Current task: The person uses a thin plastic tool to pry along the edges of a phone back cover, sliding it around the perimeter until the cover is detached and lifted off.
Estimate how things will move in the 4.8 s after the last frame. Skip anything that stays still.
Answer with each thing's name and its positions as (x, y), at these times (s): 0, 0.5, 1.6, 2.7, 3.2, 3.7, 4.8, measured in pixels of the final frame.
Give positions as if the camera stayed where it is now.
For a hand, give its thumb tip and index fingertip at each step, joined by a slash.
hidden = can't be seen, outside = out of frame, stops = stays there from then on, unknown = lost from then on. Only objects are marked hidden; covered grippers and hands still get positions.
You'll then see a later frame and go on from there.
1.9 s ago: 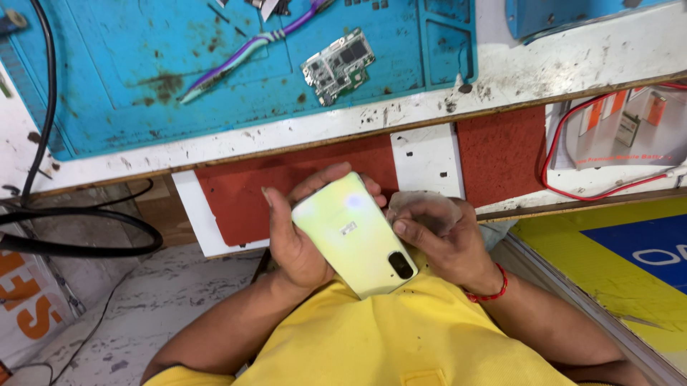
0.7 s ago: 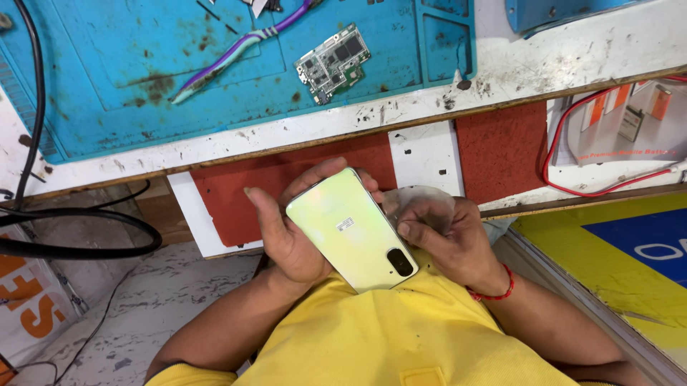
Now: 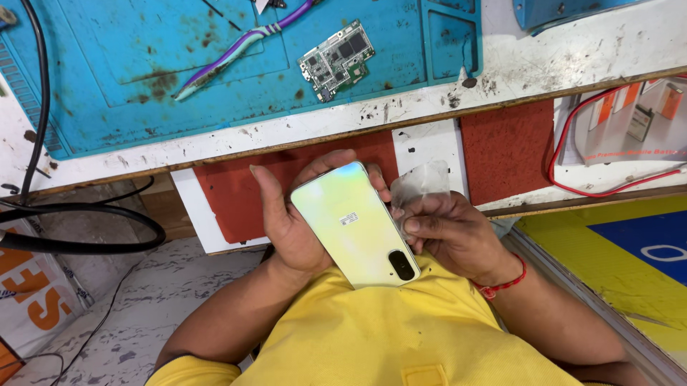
pale green iridescent phone back cover: (354, 225) (357, 225) (382, 222) (390, 220) stops
smartphone body: (354, 225) (357, 225) (380, 222) (388, 219) stops
thin clear plastic pry sheet: (420, 191) (460, 207) (527, 147) (566, 172) (527, 215) (502, 136) (475, 154)
left hand: (253, 169)/(346, 161) (253, 165)/(344, 162) (316, 151)/(403, 149) (342, 142)/(415, 145) (351, 136)/(424, 145) (343, 135)/(425, 142) (345, 135)/(419, 143)
right hand: (414, 223)/(400, 221) (446, 229)/(431, 234) (496, 177)/(489, 178) (495, 170)/(485, 156) (481, 204)/(472, 177) (456, 149)/(460, 138) (439, 156)/(452, 144)

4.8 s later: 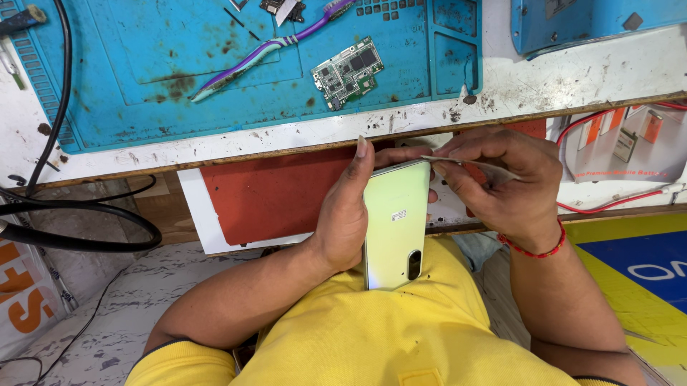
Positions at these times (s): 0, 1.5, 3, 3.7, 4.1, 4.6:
pale green iridescent phone back cover: (396, 224) (383, 224) (371, 228) (371, 226) (386, 226) (402, 245)
smartphone body: (395, 223) (383, 223) (371, 228) (371, 226) (386, 226) (401, 240)
thin clear plastic pry sheet: (478, 166) (447, 178) (435, 229) (438, 204) (459, 158) (440, 161)
left hand: (359, 141)/(426, 154) (348, 144)/(402, 162) (318, 166)/(373, 165) (313, 160)/(375, 158) (342, 148)/(404, 155) (364, 151)/(444, 193)
right hand: (444, 167)/(457, 155) (426, 222)/(422, 212) (412, 261)/(410, 257) (414, 237)/(411, 230) (427, 188)/(429, 184) (423, 190)/(415, 178)

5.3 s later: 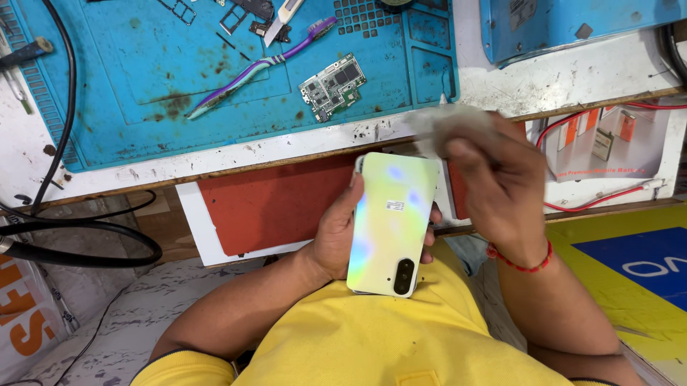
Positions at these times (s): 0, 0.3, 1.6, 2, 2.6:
pale green iridescent phone back cover: (393, 223) (348, 194) (393, 180) (407, 164) (443, 169)
smartphone body: (390, 224) (345, 197) (348, 182) (346, 181) (333, 223)
thin clear plastic pry sheet: (451, 130) (481, 184) (474, 187) stops
left hand: (355, 170)/(426, 190) (283, 163)/(369, 143) (296, 163)/(360, 128) (279, 154)/(369, 137) (336, 208)/(364, 191)
right hand: (459, 153)/(450, 138) (485, 196)/(500, 162) (430, 238)/(413, 182) (460, 231)/(423, 181) (501, 244)/(441, 177)

